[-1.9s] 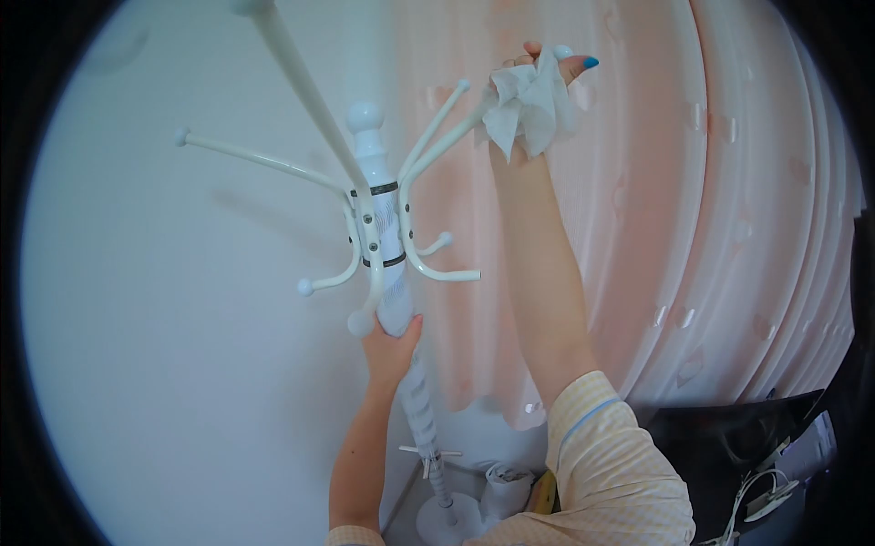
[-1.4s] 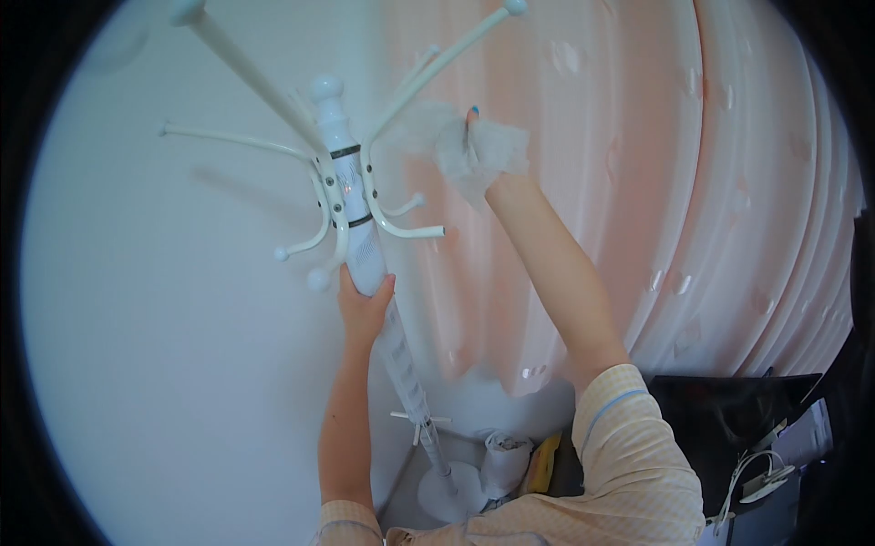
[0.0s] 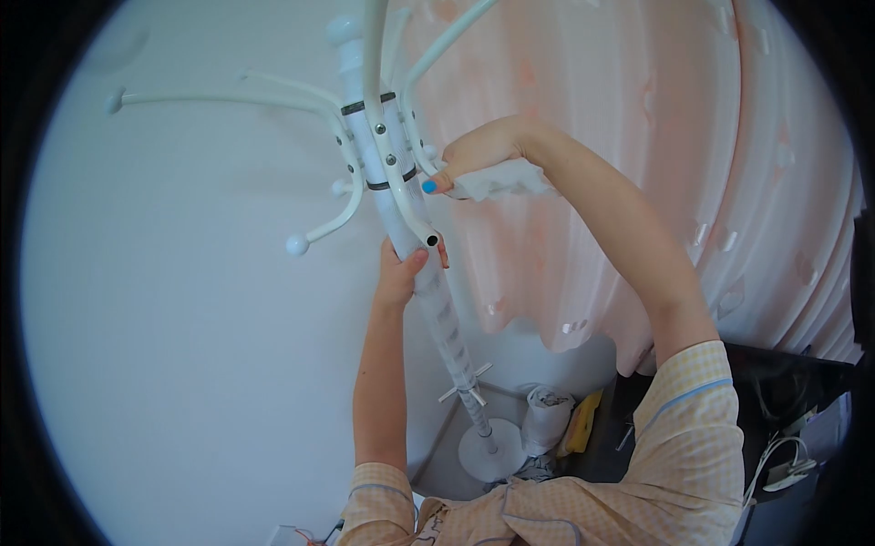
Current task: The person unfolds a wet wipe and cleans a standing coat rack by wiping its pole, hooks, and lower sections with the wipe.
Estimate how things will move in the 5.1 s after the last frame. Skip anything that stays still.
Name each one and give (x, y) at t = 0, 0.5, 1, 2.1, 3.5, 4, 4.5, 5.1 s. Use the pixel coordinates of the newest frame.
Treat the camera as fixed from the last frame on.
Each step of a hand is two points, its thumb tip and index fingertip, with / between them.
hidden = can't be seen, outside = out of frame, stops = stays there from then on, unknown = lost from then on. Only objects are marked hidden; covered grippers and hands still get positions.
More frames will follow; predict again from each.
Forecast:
white wet wipe: (495, 182) (453, 183) (488, 189) outside outside outside (481, 35) (486, 1)
right hand: (416, 191)/(462, 199) (431, 185)/(457, 174) (533, 132)/(500, 165) outside outside outside outside outside

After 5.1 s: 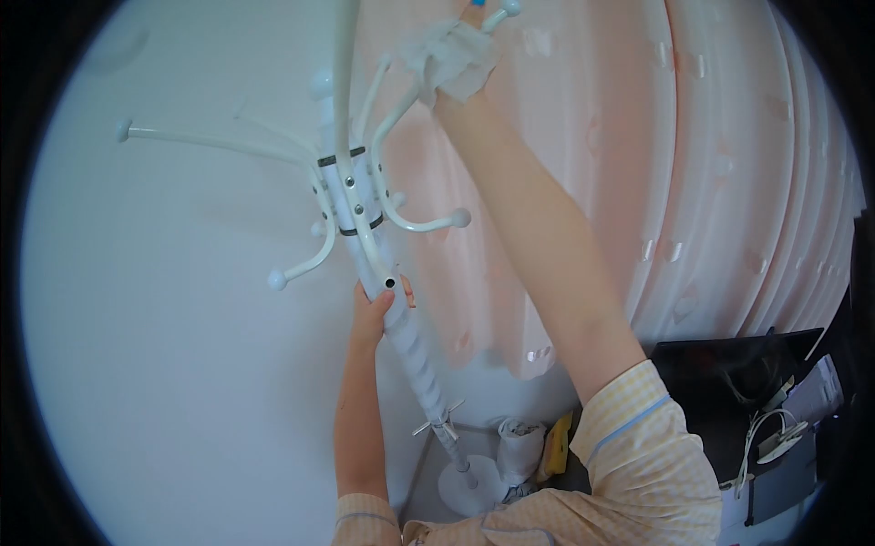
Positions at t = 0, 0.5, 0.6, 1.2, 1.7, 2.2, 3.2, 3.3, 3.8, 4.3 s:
white wet wipe: (448, 60) (501, 31) (503, 33) (511, 69) (429, 211) (427, 215) (417, 62) (409, 79) (414, 161) (503, 352)
white standing coat rack: (392, 307) (391, 306) (388, 307) (387, 299) (376, 294) (382, 293) (383, 301) (381, 300) (388, 301) (406, 338)
left hand: (392, 290)/(396, 265) (390, 293)/(399, 274) (390, 290)/(389, 265) (402, 269)/(361, 251) (397, 274)/(359, 257) (409, 270)/(379, 258) (409, 273)/(363, 258) (407, 275)/(361, 260) (406, 270)/(361, 255) (438, 368)/(429, 351)
right hand: (489, 23)/(454, 45) outside/(503, 12) outside/(501, 8) (529, 21)/(488, 44) (420, 185)/(401, 193) (423, 186)/(412, 191) (405, 47)/(406, 46) (396, 54)/(401, 59) (381, 122)/(371, 129) (502, 312)/(476, 315)

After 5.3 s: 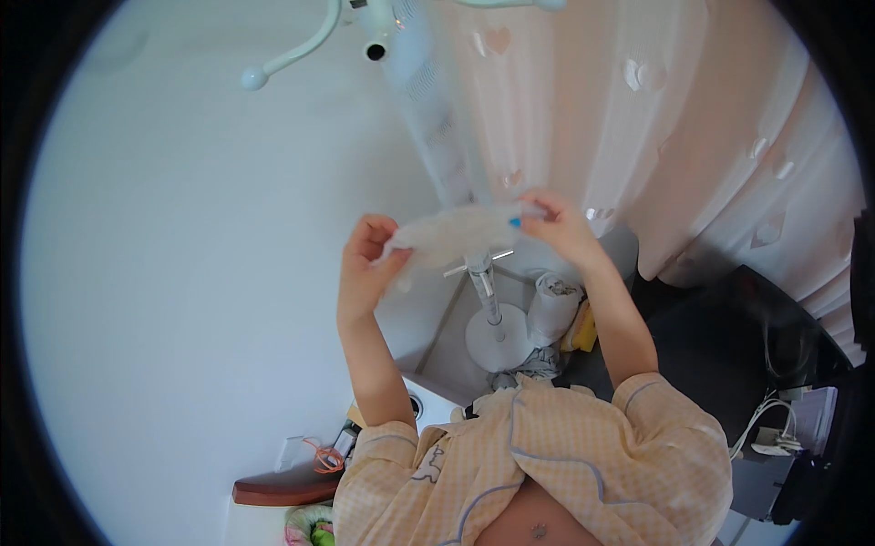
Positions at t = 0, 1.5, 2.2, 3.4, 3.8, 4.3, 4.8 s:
white wet wipe: (454, 235) (427, 82) (481, 246) (444, 53) (469, 147) (487, 241) (475, 200)
white standing coat rack: (444, 164) (452, 166) (448, 170) (460, 152) (464, 161) (460, 164) (457, 156)
left hand: (412, 252)/(401, 231) (460, 73)/(425, 73) (494, 242)/(471, 224) (439, 12)/(455, 3) (482, 143)/(473, 126) (500, 240)/(488, 227) (495, 186)/(458, 177)
right hand: (518, 224)/(509, 207) (465, 130)/(462, 88) (494, 271)/(494, 245) (450, 120)/(464, 47) (500, 188)/(513, 147) (503, 256)/(505, 231) (493, 235)/(501, 189)

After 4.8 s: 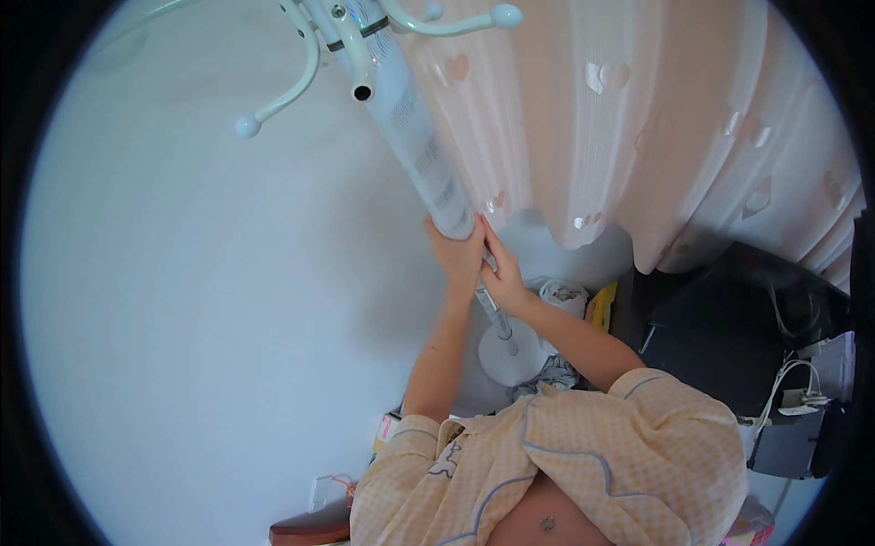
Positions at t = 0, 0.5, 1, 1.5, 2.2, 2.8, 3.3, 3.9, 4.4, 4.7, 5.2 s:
white wet wipe: (462, 232) (395, 100) (440, 198) (486, 284) (436, 301) (466, 325) (466, 334) (457, 331) (454, 300) (454, 310) (450, 333)
white standing coat rack: (437, 191) (424, 192) (442, 200) (436, 212) (440, 216) (425, 216) (424, 219) (422, 210) stops
left hand: (479, 215)/(442, 212) (397, 51)/(371, 49) (462, 189)/(447, 174) (488, 285)/(464, 268) (434, 294)/(426, 285) (468, 303)/(461, 294) (470, 304)/(464, 300) (467, 312)/(465, 305) (468, 316)/(459, 302) (481, 307)/(470, 296) (462, 304)/(461, 301)
right hand: (485, 263)/(486, 217) (413, 129)/(412, 58) (479, 200)/(469, 161) (503, 287)/(504, 277) (470, 345)/(463, 331) (490, 315)/(497, 318) (492, 318)/(499, 320) (486, 312)/(487, 323) stops

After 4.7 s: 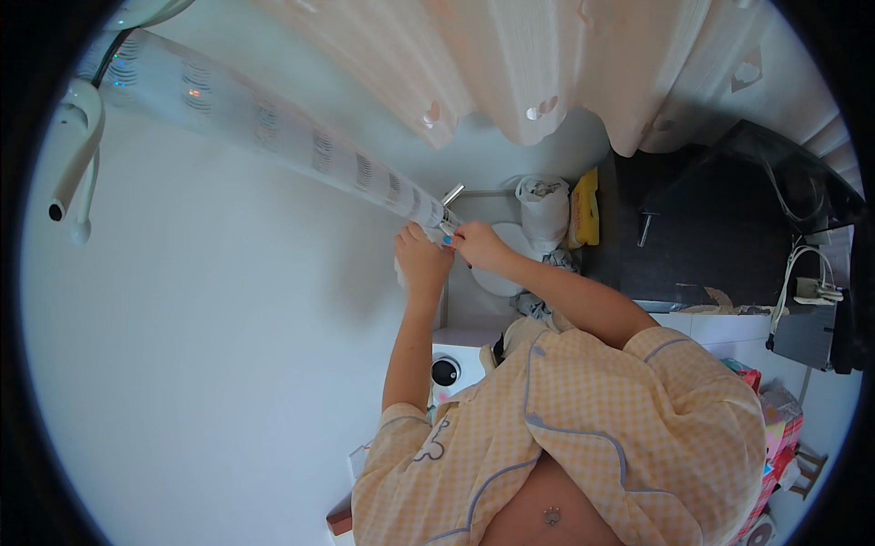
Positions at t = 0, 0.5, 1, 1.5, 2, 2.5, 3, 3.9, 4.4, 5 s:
white wet wipe: (413, 250) (418, 274) (422, 254) (429, 280) (462, 287) (476, 289) (451, 253) (460, 235) (468, 245) (473, 242)
white standing coat rack: (325, 156) (320, 160) (326, 160) (338, 177) (338, 177) (338, 177) (338, 177) (330, 148) (331, 160) (344, 154)
left hand: (442, 237)/(425, 228) (421, 238)/(420, 235) (426, 233)/(423, 233) (402, 290)/(419, 262) (417, 306)/(397, 284) (454, 290)/(453, 287) (427, 276)/(416, 265) (443, 218)/(453, 211) (452, 215)/(459, 216) (452, 216)/(459, 219)
right hand: (449, 242)/(454, 251) (448, 241)/(454, 247) (451, 241)/(459, 247) (454, 285)/(453, 273) (474, 280)/(466, 272) (482, 275)/(472, 267) (481, 227)/(478, 228) (466, 175)/(458, 170) (454, 196)/(449, 195) (454, 193)/(447, 190)

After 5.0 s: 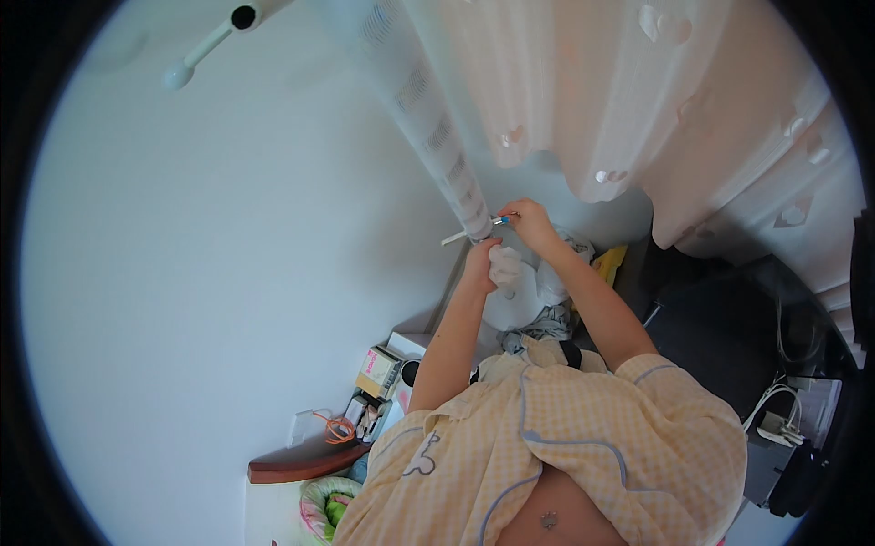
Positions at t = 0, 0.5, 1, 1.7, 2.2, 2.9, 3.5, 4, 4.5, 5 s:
white wet wipe: (503, 268) (505, 299) (507, 281) (530, 282) (514, 161) (523, 204) (528, 232) (503, 206) (498, 206) hidden
white standing coat rack: (437, 143) (436, 138) (435, 144) (435, 144) (435, 144) (437, 132) (423, 130) (410, 135) (401, 129) (393, 132)
left hand: (495, 238)/(499, 243) (490, 274)/(499, 279) (484, 276)/(500, 259) (506, 271)/(508, 262) (460, 247)/(458, 246) (496, 196)/(461, 183) (492, 197)/(463, 187) (484, 198)/(461, 192) stops
right hand: (506, 218)/(501, 213) (505, 215)/(498, 212) (518, 267)/(508, 255) (546, 246)/(536, 247) (524, 179)/(524, 167) (493, 246)/(493, 215) (508, 244)/(513, 246) (497, 230)/(497, 222) (495, 227)/(498, 224) (511, 248)/(511, 247)

